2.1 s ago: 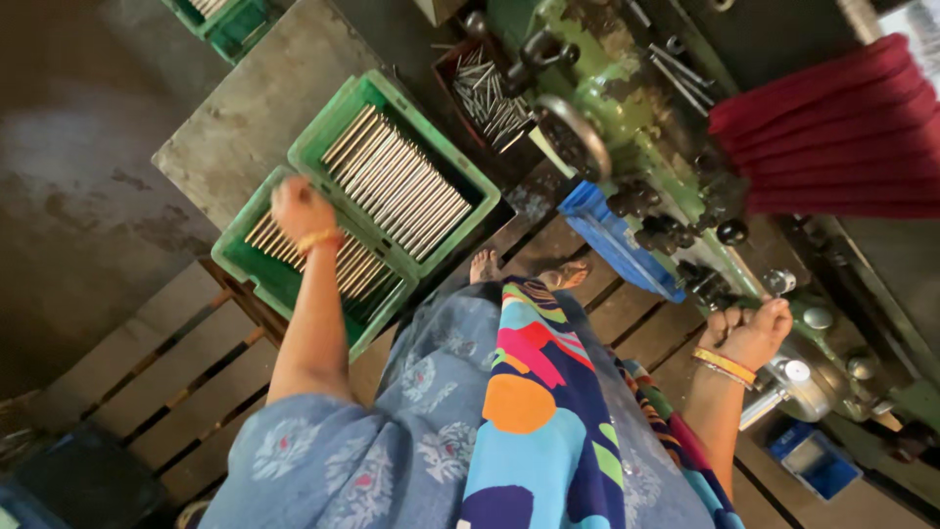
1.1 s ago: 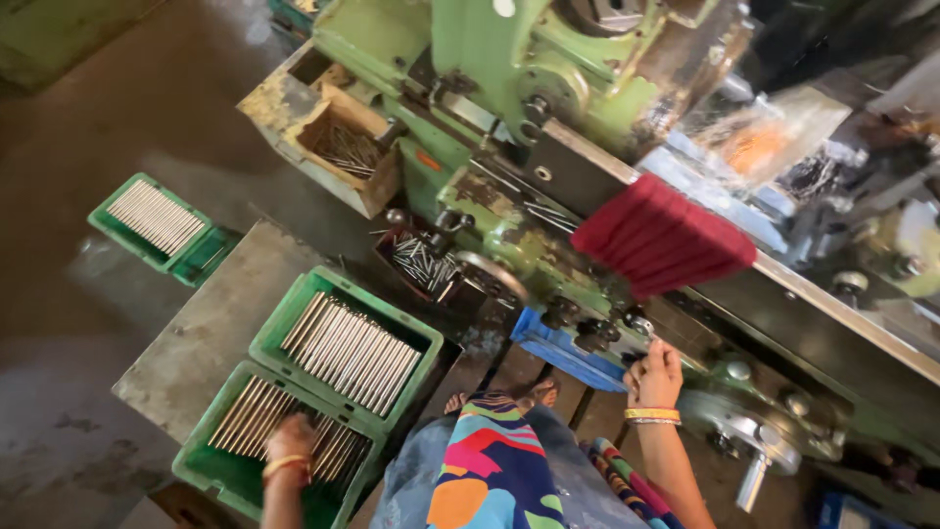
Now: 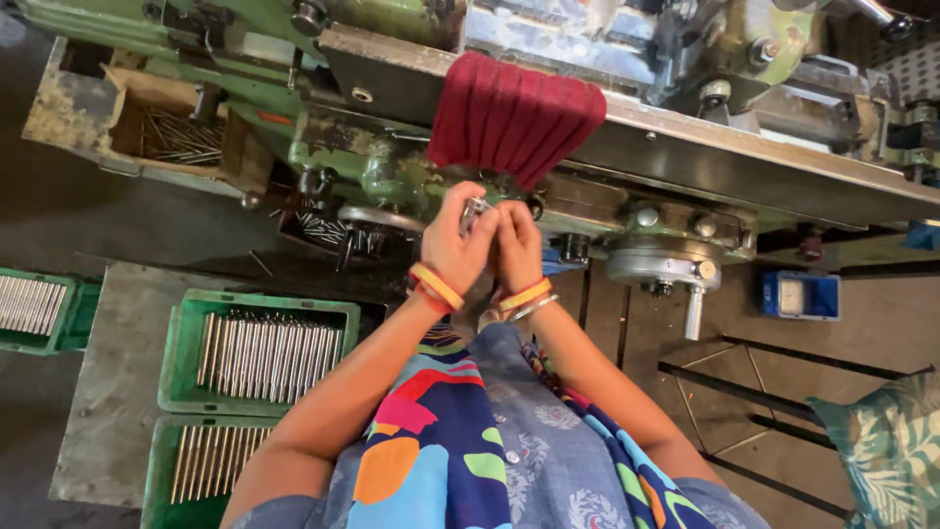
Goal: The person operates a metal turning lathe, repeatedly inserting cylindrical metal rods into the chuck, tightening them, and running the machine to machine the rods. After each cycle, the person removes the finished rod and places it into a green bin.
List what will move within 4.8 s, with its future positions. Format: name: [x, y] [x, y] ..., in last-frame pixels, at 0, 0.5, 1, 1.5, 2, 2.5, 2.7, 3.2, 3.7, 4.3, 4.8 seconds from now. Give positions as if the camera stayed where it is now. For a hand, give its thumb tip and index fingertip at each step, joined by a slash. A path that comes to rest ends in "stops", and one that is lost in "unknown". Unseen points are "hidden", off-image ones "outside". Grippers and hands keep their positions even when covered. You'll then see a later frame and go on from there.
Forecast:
steel rod: [472, 217] [435, 237] [373, 254] [352, 258] [410, 226] [478, 183] [485, 177] [492, 170] outside outside outside
metal lathe dog clamp: [479, 209] [478, 266] [374, 253] [352, 256] [412, 225] [480, 182] [487, 176] [494, 169] outside outside outside
metal lever with black knob: [872, 12] [872, 12] [872, 12] [872, 12] [872, 12] [872, 12] [872, 12] [872, 12] outside [810, 19] [809, 26]
left hand: [483, 213]/[471, 192] [491, 255]/[471, 254] [403, 241]/[372, 261] [377, 241]/[353, 265] [440, 207]/[410, 225] [509, 162]/[473, 176] [517, 155]/[481, 171] [525, 146]/[486, 163] outside outside outside
right hand: [505, 209]/[500, 217] [483, 257]/[497, 299] [588, 254]/[581, 266] [633, 232]/[623, 243] [675, 204]/[664, 217] [727, 186]/[712, 197] [733, 180]/[718, 192] [735, 168]/[719, 179] [895, 1]/[901, 10] [848, 51]/[848, 39] [845, 65]/[848, 55]

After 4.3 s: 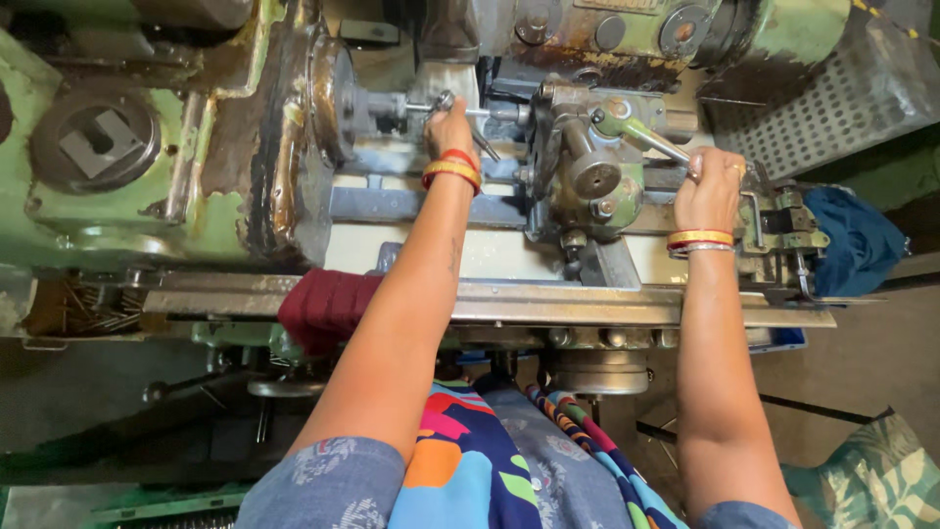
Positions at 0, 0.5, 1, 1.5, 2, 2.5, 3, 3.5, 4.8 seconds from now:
steel rod: [473, 132] [468, 122] [468, 119] [468, 119] [469, 119] [471, 119] [471, 119] [453, 114] [442, 115]
steel rod: [452, 110] [452, 110] [452, 110] [452, 110] [452, 110] [452, 110] [452, 110] [451, 117] [451, 138]
metal lathe dog clamp: [444, 101] [435, 97] [431, 97] [432, 97] [434, 96] [434, 96] [436, 96] [416, 98] [401, 110]
left hand: [460, 84]/[462, 102] [447, 79]/[457, 88] [443, 80]/[455, 90] [445, 78]/[456, 89] [446, 78]/[456, 85] [447, 78]/[458, 86] [448, 77]/[457, 84] [424, 73]/[430, 84] [406, 80]/[412, 83]
right hand: [700, 163]/[696, 153] [702, 173]/[701, 165] [701, 174]/[701, 165] [702, 172]/[703, 163] [704, 170]/[705, 162] [705, 171]/[705, 160] [708, 169]/[705, 163] [700, 178]/[697, 179] [817, 230]/[827, 205]

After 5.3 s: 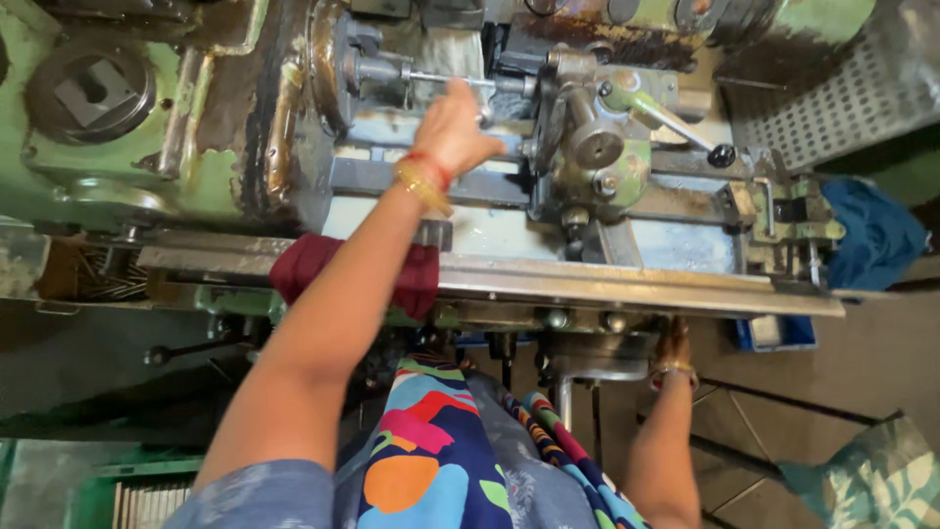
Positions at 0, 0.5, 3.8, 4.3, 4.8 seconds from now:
steel rod: [477, 115] [266, 331] hidden hidden hidden
steel rod: hidden hidden hidden [338, 351] [389, 364]
metal lathe dog clamp: [483, 115] [267, 327] [435, 331] [400, 323] [390, 342]
left hand: [498, 148]/[463, 104] [283, 316]/[278, 314] unknown
right hand: [663, 321]/[657, 308] [473, 348]/[476, 342] [461, 328]/[457, 337] [427, 327]/[422, 339] [428, 339]/[429, 337]

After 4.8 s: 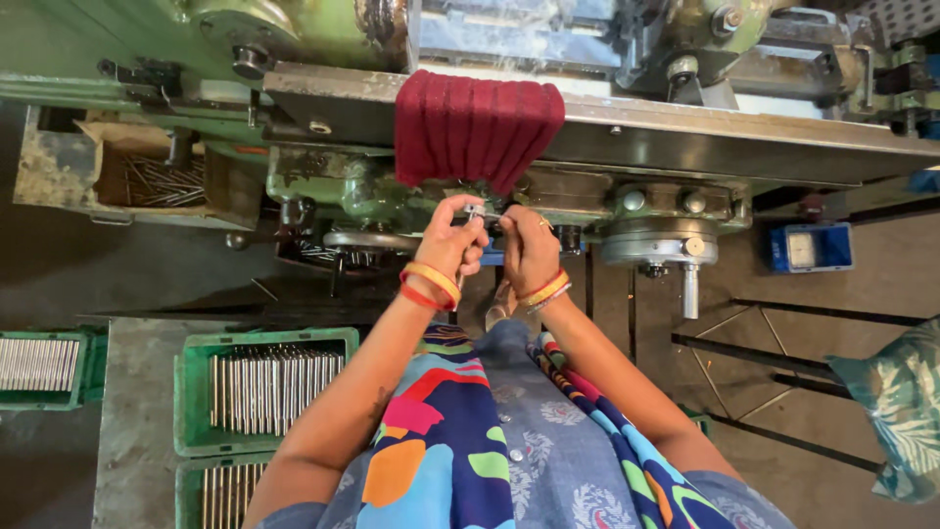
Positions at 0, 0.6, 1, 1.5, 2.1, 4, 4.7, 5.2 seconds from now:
steel rod: [466, 242] [430, 255] [382, 239] [299, 275] [303, 278] [468, 217] outside outside
metal lathe dog clamp: [474, 212] [474, 283] [384, 239] [301, 273] [304, 277] [470, 216] outside outside
left hand: [482, 221]/[478, 201] [492, 264]/[469, 269] [416, 223]/[389, 244] [324, 250]/[308, 283] [327, 255]/[311, 286] [506, 199]/[467, 218] outside outside
right hand: [508, 214]/[506, 215] [481, 256]/[498, 297] [553, 233]/[544, 242] [600, 227]/[593, 235] [584, 237]/[576, 246] [580, 216]/[577, 213] outside [817, 19]/[821, 6]

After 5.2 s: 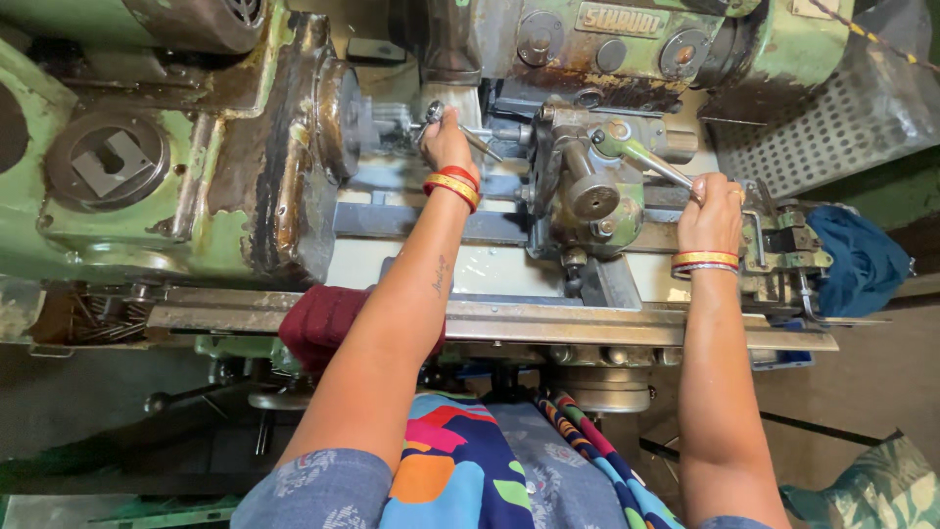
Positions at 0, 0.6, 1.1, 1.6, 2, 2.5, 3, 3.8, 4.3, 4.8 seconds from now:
steel rod: [467, 132] [467, 132] [467, 132] [467, 132] [467, 132] [467, 132] [452, 148] stops
steel rod: [470, 137] [467, 135] [465, 136] [465, 134] [463, 134] [465, 132] [449, 138] [454, 129] stops
metal lathe dog clamp: [435, 112] [429, 111] [427, 112] [427, 111] [426, 111] [432, 110] [421, 129] [414, 126] stops
metal lever with black knob: [658, 166] [659, 166] [659, 164] [658, 165] [661, 164] [662, 162] [669, 163] [654, 172] [653, 176] [676, 175]
left hand: [447, 98]/[456, 109] [443, 97]/[454, 103] [438, 97]/[449, 101] [439, 96]/[451, 102] [441, 92]/[451, 98] [444, 92]/[450, 102] [428, 104]/[440, 118] [414, 95]/[426, 101] stops
right hand: [700, 192]/[700, 183] [701, 195]/[702, 183] [700, 195]/[702, 183] [702, 193]/[703, 181] [704, 192]/[704, 182] [706, 181]/[698, 194] [713, 178]/[713, 173] [691, 210]/[697, 203] [691, 209]/[688, 207] [818, 254]/[824, 224]

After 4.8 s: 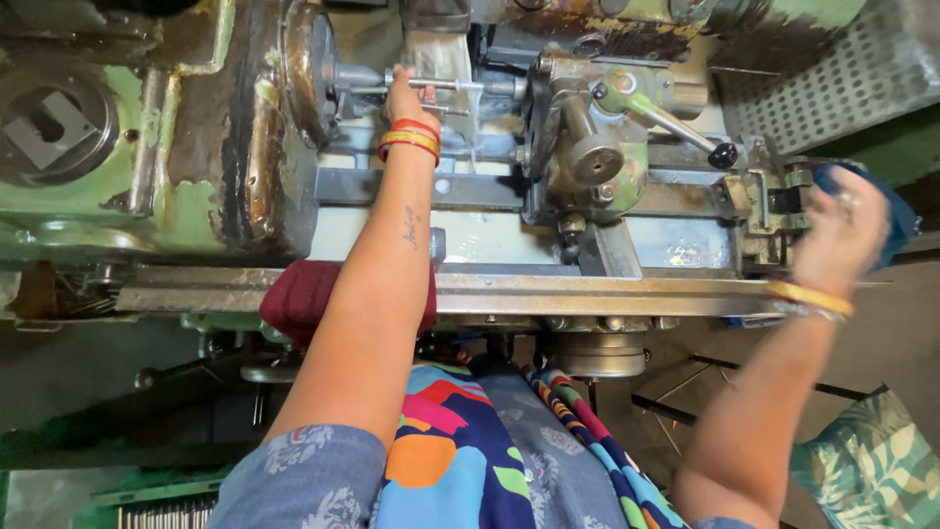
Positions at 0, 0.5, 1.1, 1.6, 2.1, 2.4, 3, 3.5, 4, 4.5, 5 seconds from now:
steel rod: [441, 109] [461, 108] [234, 325] [361, 358] [367, 364] [361, 386] [192, 499] hidden hidden hidden hidden
metal lathe dog clamp: hidden [481, 113] [238, 325] [364, 360] [369, 371] [414, 316] [494, 344] [493, 332] [476, 326] [463, 331] [457, 330]
left hand: [389, 43]/[407, 51] [493, 114]/[463, 98] [250, 310]/[240, 312] [379, 359]/[357, 344] [385, 368]/[361, 355] [369, 396]/[350, 374] [198, 491]/[179, 481] outside outside outside outside
right hand: [825, 214]/[833, 182] [721, 287]/[706, 277] [468, 339]/[470, 339] [400, 340]/[397, 347] [398, 361]/[391, 367] [444, 316]/[438, 318] [519, 346]/[511, 349] [517, 334]/[510, 339] [501, 326]/[494, 333] [487, 329]/[482, 337] [481, 326]/[477, 335]

